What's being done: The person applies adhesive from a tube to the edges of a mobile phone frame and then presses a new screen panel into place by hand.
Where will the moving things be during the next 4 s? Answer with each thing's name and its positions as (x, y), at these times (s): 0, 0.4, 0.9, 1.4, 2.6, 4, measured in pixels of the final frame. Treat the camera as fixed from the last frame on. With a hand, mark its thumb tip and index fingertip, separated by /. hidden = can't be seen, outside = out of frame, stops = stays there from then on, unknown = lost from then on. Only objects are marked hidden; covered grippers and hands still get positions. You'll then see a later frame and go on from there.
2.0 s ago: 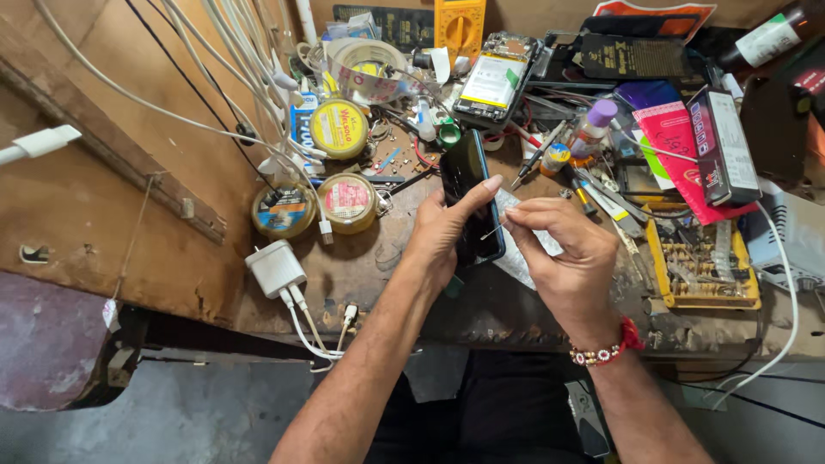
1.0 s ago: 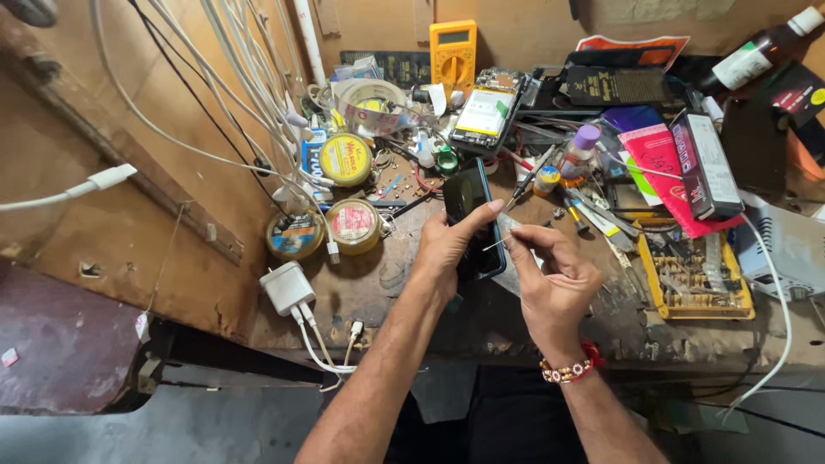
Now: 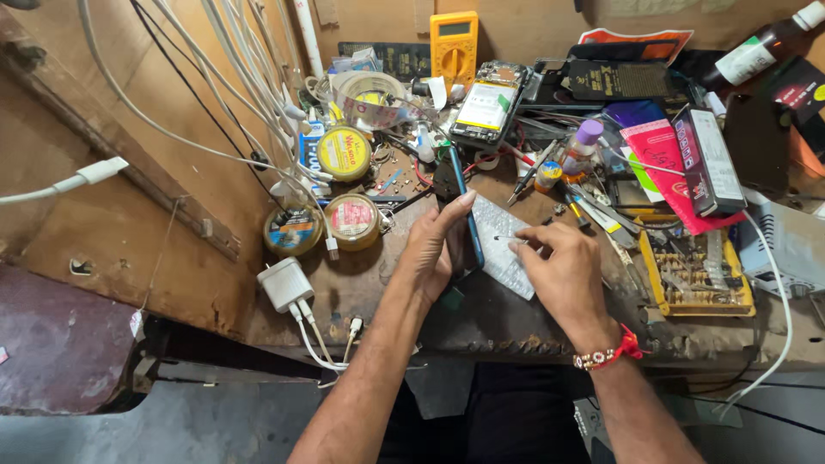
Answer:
black smartphone with blue frame: (460, 210) (464, 214) (466, 214) (464, 215) (443, 205) (448, 210)
left hand: (468, 198)/(470, 201) (484, 202)/(475, 204) (489, 207)/(472, 203) (486, 208)/(473, 203) (440, 196)/(443, 203) (452, 199)/(453, 199)
right hand: (514, 245)/(519, 233) (510, 252)/(511, 245) (508, 257)/(507, 252) (515, 256)/(511, 256) (518, 228)/(526, 223) (480, 258)/(481, 250)

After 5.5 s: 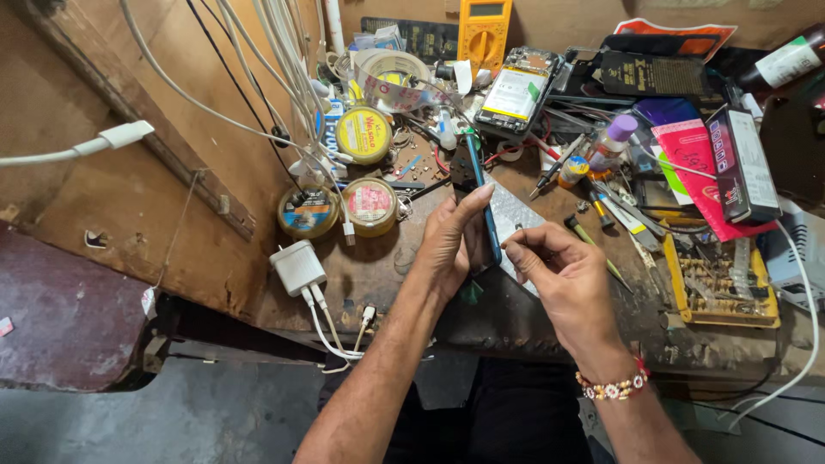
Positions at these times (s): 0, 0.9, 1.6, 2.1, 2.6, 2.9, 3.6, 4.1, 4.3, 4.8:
thin metal ejector pin: (504, 247) (515, 254) (544, 251) (538, 240) (538, 234) (548, 224) (586, 226) (580, 234) hidden hidden
left hand: (483, 191)/(484, 192) (498, 198)/(488, 201) (506, 197)/(490, 191) (493, 189)/(470, 184) (490, 184)/(451, 186) (492, 182)/(442, 184) (513, 191)/(460, 199) (520, 199)/(450, 194) (517, 201)/(449, 193) (518, 205)/(453, 196)
right hand: (509, 250)/(507, 246) (520, 259)/(521, 250) (533, 253)/(540, 251) (527, 246)/(535, 237) (525, 236)/(533, 237) (537, 232)/(544, 229) (585, 227)/(599, 224) (587, 232)/(598, 223) (601, 220)/(606, 216) (524, 248)/(527, 249)

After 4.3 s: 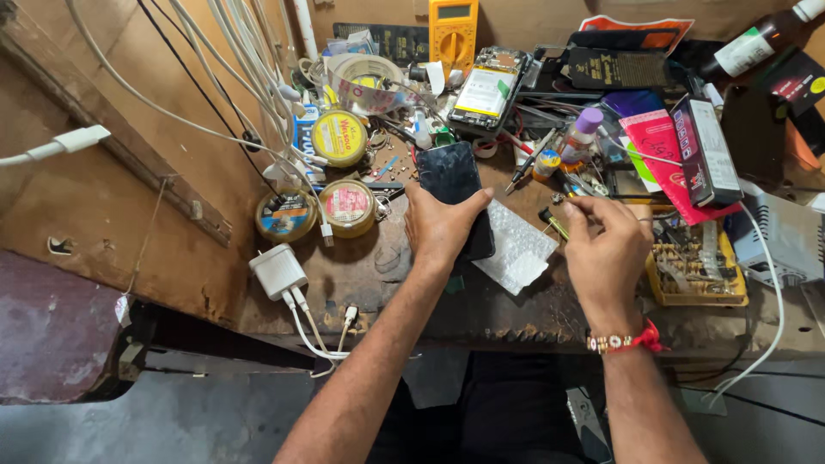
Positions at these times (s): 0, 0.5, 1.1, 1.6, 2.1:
black smartphone with blue frame: (455, 201) (457, 203) (456, 202) (460, 207) (469, 212)
left hand: (490, 194)/(425, 189) (491, 197)/(428, 192) (489, 197)/(426, 192) (493, 202)/(431, 195) (495, 224)/(441, 182)
right hand: (570, 207)/(574, 203) (498, 239)/(502, 240) (522, 234)/(522, 242) (514, 238)/(512, 249) (534, 230)/(531, 245)

